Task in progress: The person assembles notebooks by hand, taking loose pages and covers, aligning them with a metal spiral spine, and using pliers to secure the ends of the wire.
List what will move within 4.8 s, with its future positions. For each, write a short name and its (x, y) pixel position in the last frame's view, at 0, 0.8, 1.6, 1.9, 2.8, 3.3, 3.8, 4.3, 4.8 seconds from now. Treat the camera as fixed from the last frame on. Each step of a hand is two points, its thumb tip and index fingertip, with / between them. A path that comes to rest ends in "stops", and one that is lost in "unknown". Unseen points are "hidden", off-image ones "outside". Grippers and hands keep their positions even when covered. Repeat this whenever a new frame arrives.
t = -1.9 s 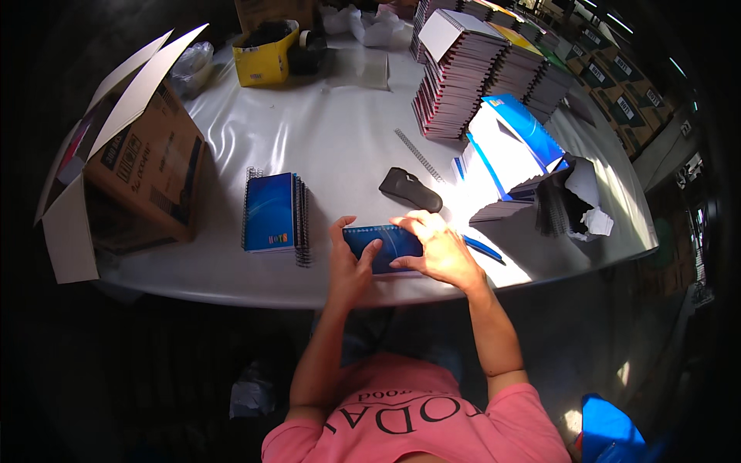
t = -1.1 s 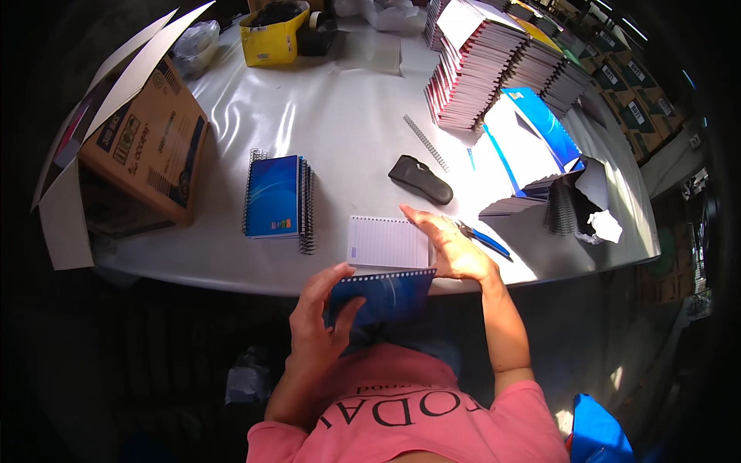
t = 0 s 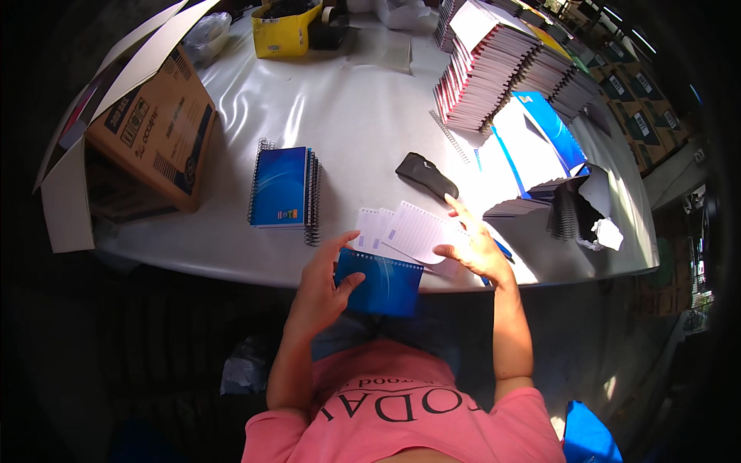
blue-covered notebook: (380, 284) (401, 247) (405, 253) (407, 260) (394, 251) (393, 257) (394, 270) (395, 277) (390, 231)
white punched sheet: (424, 235) (441, 155) (404, 121) (406, 111) (375, 141) (411, 108) (428, 137) stops
thin bunch of white punched pages: (396, 235) (421, 171) (384, 130) (377, 138) (360, 156) (370, 152) (365, 152) (409, 239) hidden
left hand: (363, 279)/(356, 237) (381, 240)/(372, 196) (393, 253)/(390, 217) (387, 251)/(395, 237) (378, 254)/(377, 221) (376, 257)/(367, 235) (377, 267)/(368, 252) (379, 270)/(374, 259) (382, 246)/(346, 196)
right hand: (431, 259)/(445, 200) (455, 162)/(460, 133) (412, 127)/(413, 105) (419, 115)/(422, 87) (388, 138)/(386, 126) (422, 111)/(422, 98) (371, 167)/(383, 136) (429, 242)/(408, 203) (407, 253)/(430, 191)

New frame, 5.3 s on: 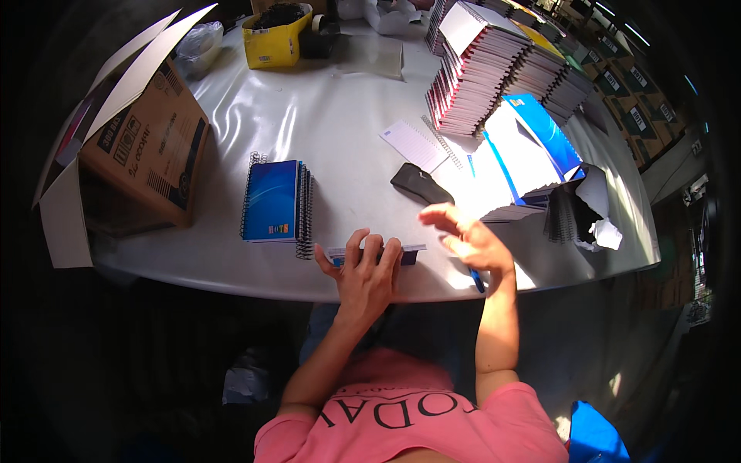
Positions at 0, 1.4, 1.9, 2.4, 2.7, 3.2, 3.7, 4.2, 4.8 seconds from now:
blue-covered notebook: (380, 255) (383, 257) (389, 262) (387, 265) (384, 263) (379, 263) (386, 269) (390, 271) (364, 243)
black rubber pad: (420, 185) (420, 185) (420, 185) (453, 277) (437, 262) (437, 281) (384, 245) (381, 231) (397, 210)
blue-handled pliers: (477, 273) (477, 273) (477, 273) (477, 273) (477, 273) (477, 273) (477, 273) (477, 273) (474, 255)
black spiral coil: (442, 142) (445, 263) (454, 268) (455, 278) (455, 283) (434, 281) (413, 270) (405, 264) (385, 224)
left hand: (397, 254)/(393, 247) (420, 265)/(388, 246) (414, 267)/(381, 250) (409, 276)/(375, 260) (407, 277)/(376, 262) (402, 271)/(364, 244) (397, 264)/(349, 235) (394, 262)/(350, 233) (370, 245)/(315, 216)
right hand: (436, 227)/(423, 203) (437, 264)/(424, 240) (438, 223)/(427, 205) (451, 270)/(442, 257) (440, 268)/(427, 255) (432, 260)/(410, 255) (410, 254)/(387, 242) (407, 235)/(385, 218) (467, 263)/(470, 242)

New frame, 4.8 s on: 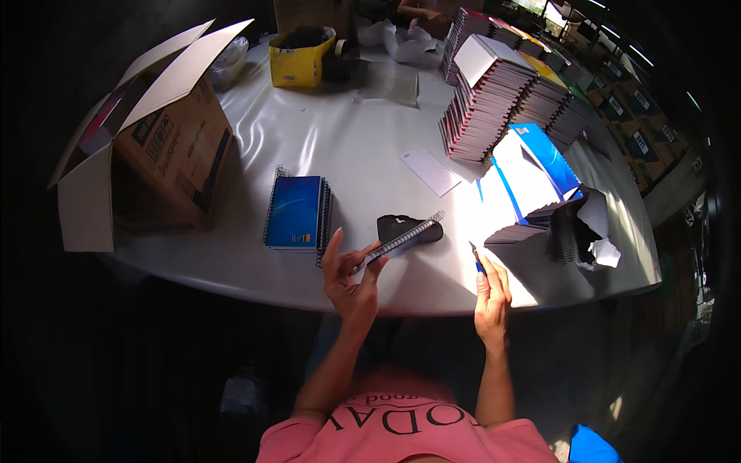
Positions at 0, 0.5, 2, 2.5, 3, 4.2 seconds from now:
blue-covered notebook: (384, 250) (390, 246) (388, 162) (302, 211) (290, 207) (290, 207)
blue-covered notebook: (294, 211) (294, 211) (292, 209) (201, 253) (264, 254) (405, 252)
blue-handled pliers: (480, 264) (413, 278) (458, 270) (458, 270) (458, 270) (423, 286)
black spiral coil: (398, 241) (403, 235) (427, 162) hidden hidden hidden
black spiral coil: (271, 206) (271, 206) (258, 203) (160, 233) (224, 237) (414, 242)
left hand: (384, 259)/(335, 229) (381, 259)/(338, 233) (270, 224)/(253, 218) (149, 281)/(139, 274) (212, 284)/(212, 270) (394, 268)/(390, 254)
right hand: (473, 279)/(477, 260) (405, 296)/(408, 263) (413, 165)/(408, 131) (279, 197)/(287, 203) (374, 189)/(370, 168) (414, 303)/(424, 267)

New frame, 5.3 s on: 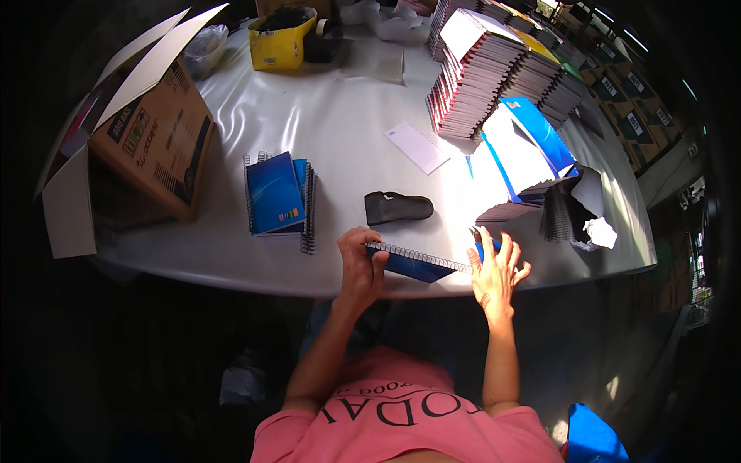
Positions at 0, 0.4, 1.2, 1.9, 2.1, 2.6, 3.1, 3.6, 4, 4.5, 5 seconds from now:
blue-covered notebook: (411, 263) (404, 266) (410, 272) (409, 272) (410, 273) (415, 277) (421, 269) (424, 273) (419, 275) (415, 279) (412, 288)
black rubber pad: (398, 207) (391, 198) (398, 236) (408, 235) (403, 234) (397, 248) (422, 223) stops
black spiral coil: (417, 256) (421, 267) (394, 254) (371, 229) (360, 232) (354, 223) (352, 218) (348, 207) (332, 218) (341, 216) (346, 212)
left hand: (389, 254)/(370, 239) (419, 278)/(383, 239) (413, 277)/(384, 234) (412, 281)/(386, 238) (414, 282)/(389, 237) (408, 280)/(392, 233) (426, 273)/(393, 234) (425, 266)/(408, 218) (425, 276)/(399, 223) (427, 273)/(391, 226) (425, 272)/(393, 239)
right hand: (473, 250)/(488, 233) (415, 212)/(405, 190) (411, 247)/(403, 236) (409, 248)/(404, 239) (413, 244)/(405, 234) (403, 239)/(398, 234) (432, 221)/(435, 181) (366, 224)/(375, 212) (336, 222)/(342, 212) (331, 215)/(338, 211) (335, 222)/(339, 199)

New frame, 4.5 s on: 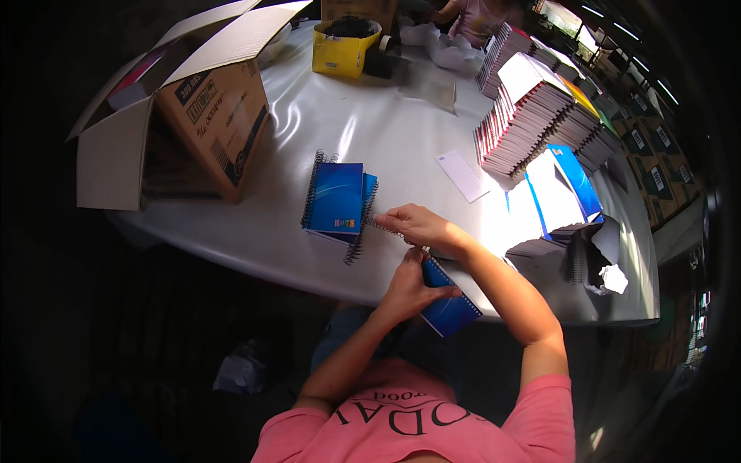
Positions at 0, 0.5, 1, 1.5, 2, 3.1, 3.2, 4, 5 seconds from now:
blue-covered notebook: (445, 297) (440, 306) (454, 283) (465, 281) (461, 288) (462, 289) (463, 289) (460, 291) (435, 257)
black spiral coil: (386, 228) (393, 225) (401, 222) (417, 200) (433, 191) (409, 231) (412, 216) (475, 193) (497, 211)
left hand: (457, 293)/(429, 245) (455, 292)/(428, 258) (460, 267)/(437, 246) (461, 258)/(439, 242) (464, 266)/(436, 236) (470, 269)/(444, 229) (472, 268)/(446, 227) (474, 279)/(470, 244) (428, 268)/(437, 243)
right hand: (377, 225)/(382, 223) (380, 232)/(387, 212) (435, 252)/(432, 220) (447, 241)/(449, 229) (446, 245)/(447, 225) (442, 254)/(442, 222) (446, 252)/(443, 220) (455, 252)/(456, 211) (464, 262)/(457, 246)

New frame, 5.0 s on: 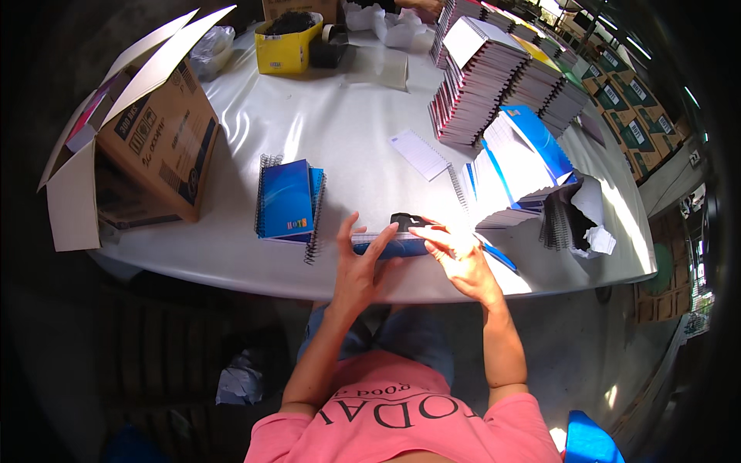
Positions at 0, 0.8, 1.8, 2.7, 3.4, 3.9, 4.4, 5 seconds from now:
blue-covered notebook: (394, 243) (397, 240) (397, 253) (405, 262) (409, 262) (414, 267) (397, 263) (398, 262)
black spiral coil: (456, 185) (456, 185) (456, 185) (456, 185) (463, 231) (466, 264) (460, 267) (451, 272)
white punched sheet: hidden (399, 230) (429, 151) (413, 156) stops
left hand: (391, 255)/(393, 229) (392, 271)/(395, 245) (378, 264)/(392, 252) (400, 270)/(395, 253) (388, 268)/(400, 242) (441, 270)/(401, 255) (434, 273)/(409, 257) (436, 275)/(403, 255)
right hand: (426, 244)/(416, 228) (422, 231)/(413, 224) (446, 155)/(453, 146) (553, 200)/(558, 188) (447, 188)/(450, 158) (463, 270)/(459, 253) (448, 275)/(446, 256) (446, 279)/(438, 264)

